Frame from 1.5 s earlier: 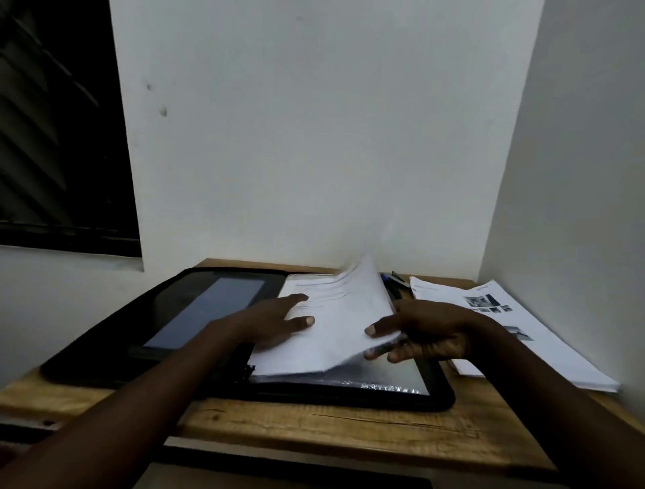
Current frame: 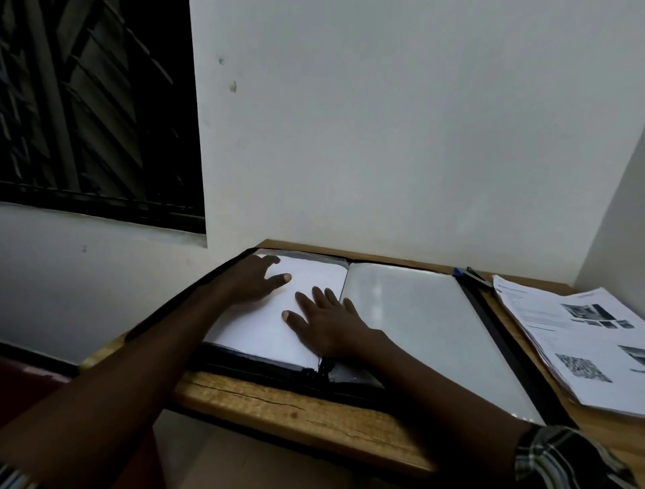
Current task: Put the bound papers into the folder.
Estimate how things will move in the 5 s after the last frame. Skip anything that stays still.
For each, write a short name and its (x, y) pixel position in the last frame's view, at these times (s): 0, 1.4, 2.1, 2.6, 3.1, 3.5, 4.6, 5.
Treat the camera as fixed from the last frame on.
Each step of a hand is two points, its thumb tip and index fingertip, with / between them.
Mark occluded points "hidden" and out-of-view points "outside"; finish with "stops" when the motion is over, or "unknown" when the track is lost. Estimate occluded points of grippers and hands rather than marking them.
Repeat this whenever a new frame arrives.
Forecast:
bound papers with QR code and photos: (595, 343) (576, 358) (576, 366) (570, 346) (512, 260) (517, 197) (499, 226) (495, 232)
plastic sleeve filled with papers: (272, 311) (263, 293) stops
clear plastic folder sleeve: (418, 328) (418, 328) (418, 328) (418, 328) (418, 328) (418, 328) (400, 341) (407, 347)
left hand: (288, 277)/(276, 262) (499, 281)/(498, 271) (512, 280)/(510, 265) (555, 286)/(557, 282) (495, 228)/(493, 230) (490, 224)/(488, 215) (396, 274)/(387, 263) (395, 273)/(390, 264)
right hand: (287, 312)/(299, 290) (587, 301)/(578, 290) (586, 298)/(575, 288) (596, 290)/(607, 282) (596, 269)/(589, 271) (584, 243)/(582, 227) (502, 267)/(500, 268) (504, 267)/(500, 274)

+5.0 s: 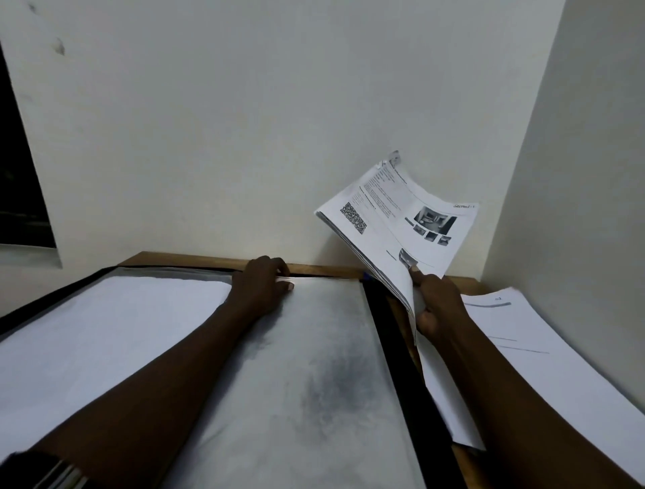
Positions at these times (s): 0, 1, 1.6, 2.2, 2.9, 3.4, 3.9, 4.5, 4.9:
bound papers with QR code and photos: (401, 227) (407, 179) (316, 164) (317, 201) (314, 219) (310, 234) (298, 257) (297, 281) (299, 300)
clear plastic folder sleeve: (307, 373) (299, 362) (294, 342) (305, 339) (291, 344) (295, 342) (296, 339) (288, 338) (286, 339)
left hand: (291, 284)/(286, 273) (300, 281)/(306, 283) (302, 279)/(318, 265) (306, 273)/(299, 272) (255, 274)/(256, 274) (279, 278)/(272, 279) (279, 276)/(275, 276) stops
right hand: (407, 268)/(405, 275) (417, 222)/(419, 225) (331, 194)/(343, 187) (340, 222)/(343, 213) (341, 235)/(342, 233) (348, 244)/(343, 246) (335, 267)/(337, 267) (333, 258)/(341, 264) (344, 270)/(344, 272)

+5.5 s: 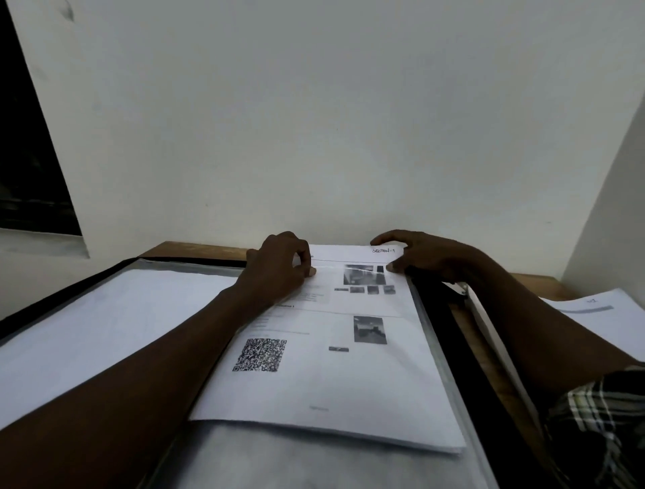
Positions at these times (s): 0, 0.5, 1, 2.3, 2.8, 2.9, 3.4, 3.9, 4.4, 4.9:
bound papers with QR code and photos: (333, 321) (326, 344) (316, 379) (304, 385) (75, 324) (60, 315) (79, 376) (121, 374) (143, 336) (143, 336)
clear plastic folder sleeve: (328, 363) (326, 360) (316, 372) (304, 385) (75, 324) (60, 315) (79, 376) (121, 374) (143, 336) (143, 336)
left hand: (313, 271)/(306, 271) (311, 265)/(306, 268) (306, 262)/(304, 269) (312, 268)/(298, 260) (33, 65)/(139, 215) (10, 114)/(80, 209) outside (155, 294)/(147, 275) (153, 283)/(149, 270) (393, 281)/(363, 261)
right hand: (390, 269)/(373, 250) (389, 269)/(378, 271) (372, 274)/(395, 286) (386, 357)/(368, 357) (58, 271)/(123, 305) (14, 350)/(110, 336) (35, 442)/(102, 377) (107, 369)/(181, 314) (158, 329)/(210, 283) (500, 297)/(508, 268)

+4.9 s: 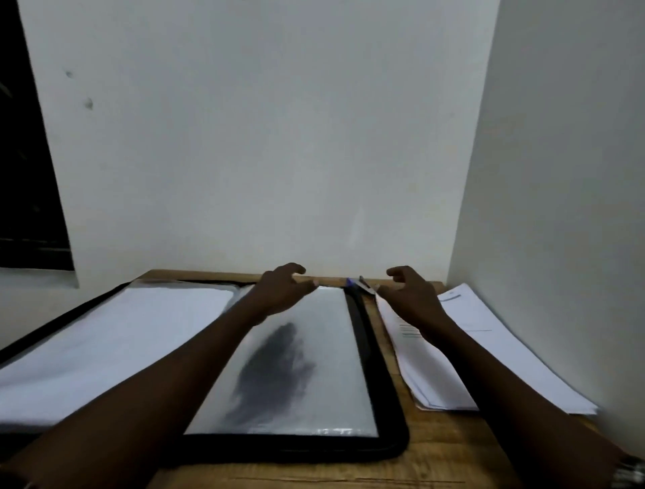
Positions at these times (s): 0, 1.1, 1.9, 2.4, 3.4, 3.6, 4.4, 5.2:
bound text papers with grey header: (479, 348) (442, 356) (421, 241) (424, 241) (354, 233) (339, 236) (399, 230) (342, 186)
clear plastic folder sleeve: (292, 358) (292, 358) (292, 358) (292, 358) (292, 358) (292, 358) (299, 350) (306, 338)
left hand: (319, 281)/(305, 272) (409, 307)/(408, 302) (414, 233)/(412, 223) (399, 302)/(393, 286) (287, 271)/(300, 255) (274, 266)/(284, 254) (296, 290)/(294, 289) (294, 286)/(302, 282)
right hand: (378, 286)/(387, 271) (442, 303)/(446, 295) (486, 234)/(485, 232) (468, 261)/(467, 253) (384, 272)/(382, 263) (367, 269)/(366, 260) (400, 273)/(402, 267) (337, 231)/(343, 219)

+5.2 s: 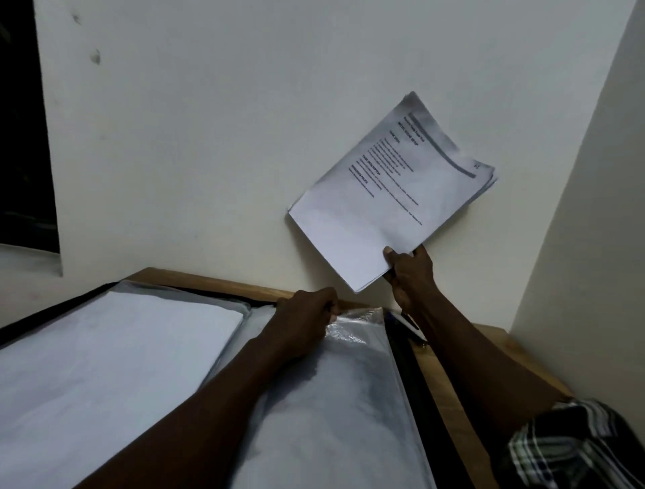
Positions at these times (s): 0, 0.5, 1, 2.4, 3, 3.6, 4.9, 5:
bound text papers with grey header: (388, 194) (359, 224) (375, 214) (329, 241) (337, 241) (340, 267) (328, 264) (332, 265)
clear plastic folder sleeve: (333, 398) (328, 398) (336, 403) (331, 398) (330, 399) (331, 404) (339, 386) (328, 389)
left hand: (320, 317)/(332, 314) (330, 309)/(329, 306) (346, 320)/(349, 319) (350, 324)/(361, 314) (346, 312)/(345, 314) (346, 322)/(336, 321) (375, 297)/(360, 298) (362, 312)/(347, 304)
right hand: (382, 251)/(392, 236) (369, 279)/(374, 264) (379, 273)/(388, 256) (353, 314)/(353, 290) (350, 315)/(352, 300) (374, 322)/(365, 313) (370, 294)/(372, 297) (372, 293)/(374, 298)

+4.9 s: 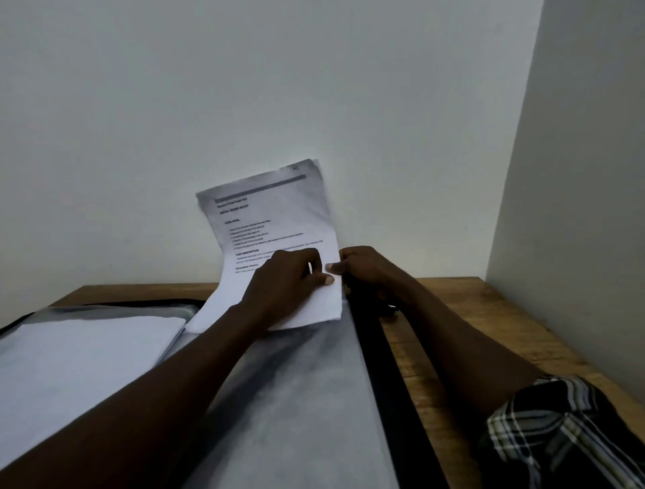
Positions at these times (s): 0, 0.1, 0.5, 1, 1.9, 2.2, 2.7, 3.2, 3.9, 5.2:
bound text papers with grey header: (277, 247) (283, 247) (278, 249) (281, 250) (279, 273) (272, 283) (276, 308) (271, 337) (263, 406) (235, 454)
clear plastic folder sleeve: (287, 388) (278, 392) (266, 391) (265, 398) (270, 404) (262, 408) (260, 414) (266, 405) (261, 407) (235, 454)
left hand: (331, 274)/(315, 278) (318, 293)/(301, 288) (224, 306)/(221, 313) (200, 311)/(202, 317) (197, 308)/(197, 313) (217, 316)/(201, 316) (219, 315)/(207, 316) (218, 313)/(203, 314) (218, 309)/(208, 312) (174, 359)/(182, 316)
right hand: (328, 271)/(332, 274) (331, 270)/(335, 274) (330, 270)/(334, 273) (329, 268)/(330, 265) (326, 287)/(321, 279) (317, 274)/(324, 276) (317, 261)/(316, 261) (309, 269)/(306, 243) (297, 276)/(315, 301) (301, 403)/(300, 396)

